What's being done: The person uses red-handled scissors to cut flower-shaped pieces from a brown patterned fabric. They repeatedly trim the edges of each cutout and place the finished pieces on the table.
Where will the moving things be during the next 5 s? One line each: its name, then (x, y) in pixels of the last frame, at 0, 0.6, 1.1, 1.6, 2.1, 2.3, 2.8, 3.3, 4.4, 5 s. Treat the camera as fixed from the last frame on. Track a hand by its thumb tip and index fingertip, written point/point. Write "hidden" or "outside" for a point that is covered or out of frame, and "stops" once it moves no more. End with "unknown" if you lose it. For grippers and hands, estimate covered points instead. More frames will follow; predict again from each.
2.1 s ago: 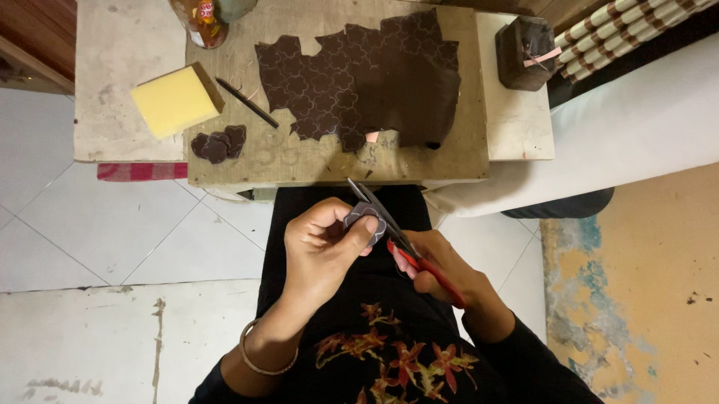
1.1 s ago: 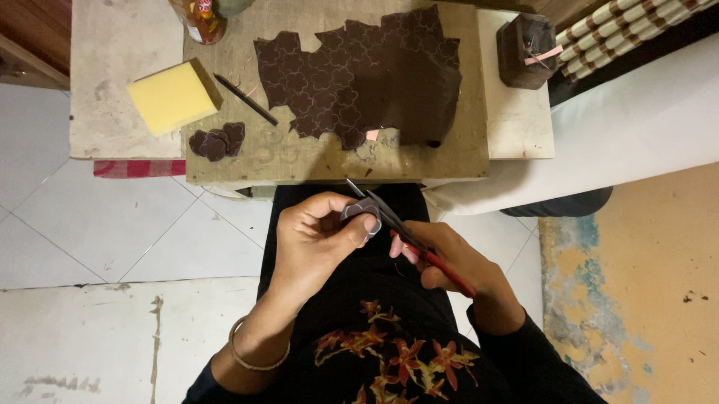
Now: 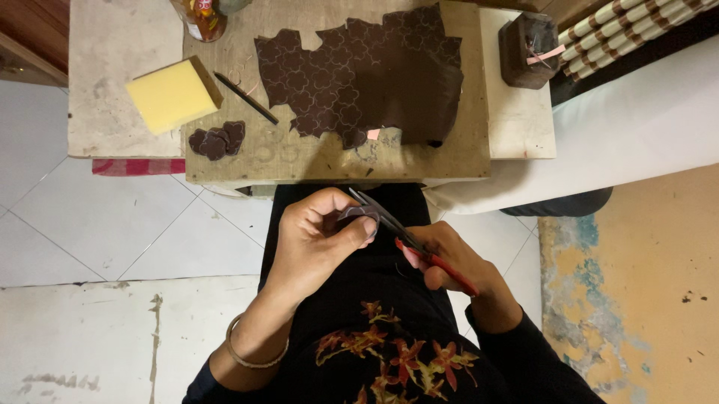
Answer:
red-handled scissors: (411, 240) (411, 224) (411, 244) (412, 243) (411, 242) (408, 242) (415, 232) (412, 242) (423, 210) (440, 198)
brown fabric flower cutout: (359, 218) (345, 204) (331, 198) (332, 197) (331, 193) (332, 192) (352, 202) (369, 214) (380, 209) (395, 203)
left hand: (373, 221)/(365, 224) (359, 215)/(357, 207) (346, 206)/(345, 200) (346, 207)/(347, 201) (345, 203)/(348, 200) (346, 204)/(347, 196) (366, 210)/(364, 202) (382, 220)/(378, 223) (378, 208)/(372, 201) (378, 205)/(381, 200)
right hand: (443, 282)/(425, 264) (446, 270)/(409, 252) (431, 291)/(415, 262) (432, 287)/(421, 263) (427, 285)/(429, 267) (425, 281)/(413, 263) (430, 277)/(392, 225) (428, 290)/(399, 246) (392, 235)/(391, 214) (414, 217)/(421, 225)

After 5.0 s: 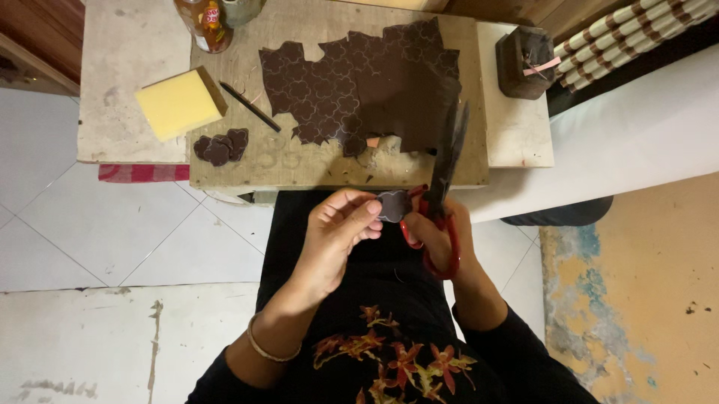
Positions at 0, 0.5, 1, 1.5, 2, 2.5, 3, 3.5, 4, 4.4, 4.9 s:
red-handled scissors: (437, 202) (439, 196) (417, 220) (402, 251) (408, 253) (413, 255) (432, 241) (477, 229) (460, 237) (449, 243) (435, 252)
brown fabric flower cutout: (392, 206) (391, 211) (357, 181) (358, 173) (370, 178) (377, 181) (404, 170) (443, 144) (426, 153) (407, 169) (390, 177)
left hand: (376, 208)/(379, 204) (370, 216)/(375, 206) (340, 195)/(340, 184) (345, 191)/(346, 181) (356, 195)/(356, 182) (365, 202)/(363, 187) (391, 187)/(392, 174) (442, 165)/(446, 166) (433, 172)/(435, 167) (418, 186)/(418, 187) (399, 196)/(403, 191)
right hand: (411, 221)/(418, 229) (412, 213)/(419, 218) (404, 249)/(403, 236) (392, 280)/(403, 266) (397, 281)/(408, 267) (407, 283)/(421, 274) (422, 271)/(437, 264) (465, 253)/(469, 245) (451, 265)/(451, 250) (437, 274)/(443, 264) (424, 280)/(435, 272)

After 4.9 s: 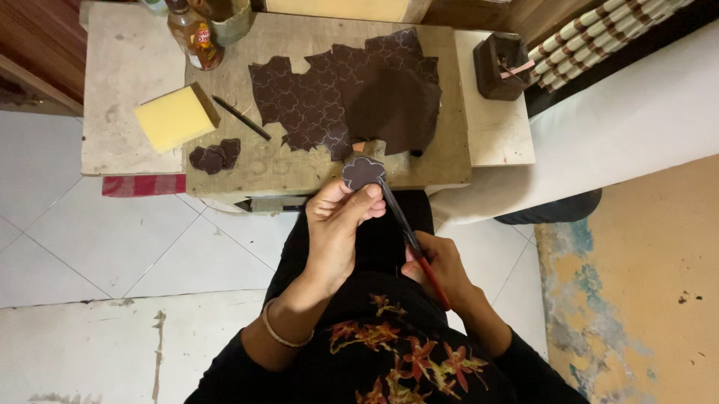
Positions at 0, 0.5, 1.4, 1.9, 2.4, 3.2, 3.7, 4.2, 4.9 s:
red-handled scissors: (413, 244) (403, 237) (423, 196) (425, 194) (438, 185) (417, 207) (421, 215) (418, 219) (413, 221)
brown fabric flower cutout: (363, 173) (351, 170) (378, 205) (380, 197) (391, 183) (207, 157) hidden hidden hidden
left hand: (372, 190)/(376, 186) (359, 182)/(363, 176) (362, 216)/(360, 216) (375, 207)/(375, 210) (335, 185)/(329, 164) (219, 154)/(208, 143) (227, 164)/(201, 136) (224, 165)/(200, 138) (222, 150)/(200, 139)
right hand: (402, 269)/(416, 264) (394, 261)/(410, 259) (392, 216)/(392, 199) (388, 205)/(398, 201) (398, 192)/(406, 191) (400, 223)/(409, 222) (407, 231)/(414, 228) (405, 236)/(414, 234) (401, 239)/(410, 235)

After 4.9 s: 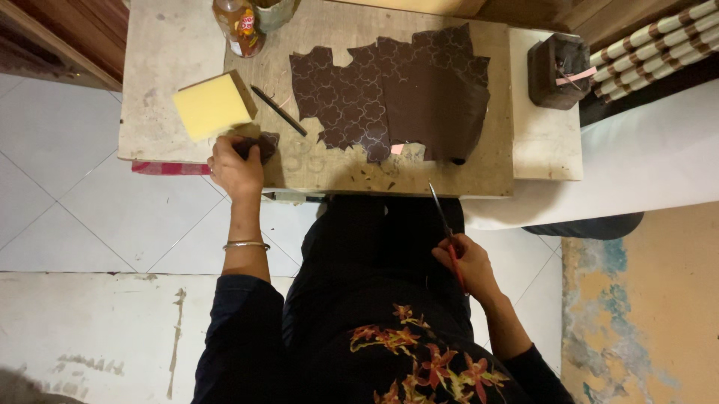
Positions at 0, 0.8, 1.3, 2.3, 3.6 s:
red-handled scissors: (448, 233) (445, 235) (436, 244) (448, 237) (427, 197)
brown fabric flower cutout: (244, 147) (311, 152) (399, 206) (256, 149) hidden
brown fabric sheet with flower outlines: (343, 98) (343, 98) (343, 98) (343, 98) (372, 168)
left hand: (258, 144)/(238, 132) (316, 152)/(316, 136) (401, 212)/(403, 199) (264, 145)/(251, 128) (398, 235)/(397, 227)
right hand: (434, 251)/(443, 248) (429, 248)/(434, 240) (432, 271)/(425, 259) (435, 250)/(453, 257) (398, 202)/(400, 207)

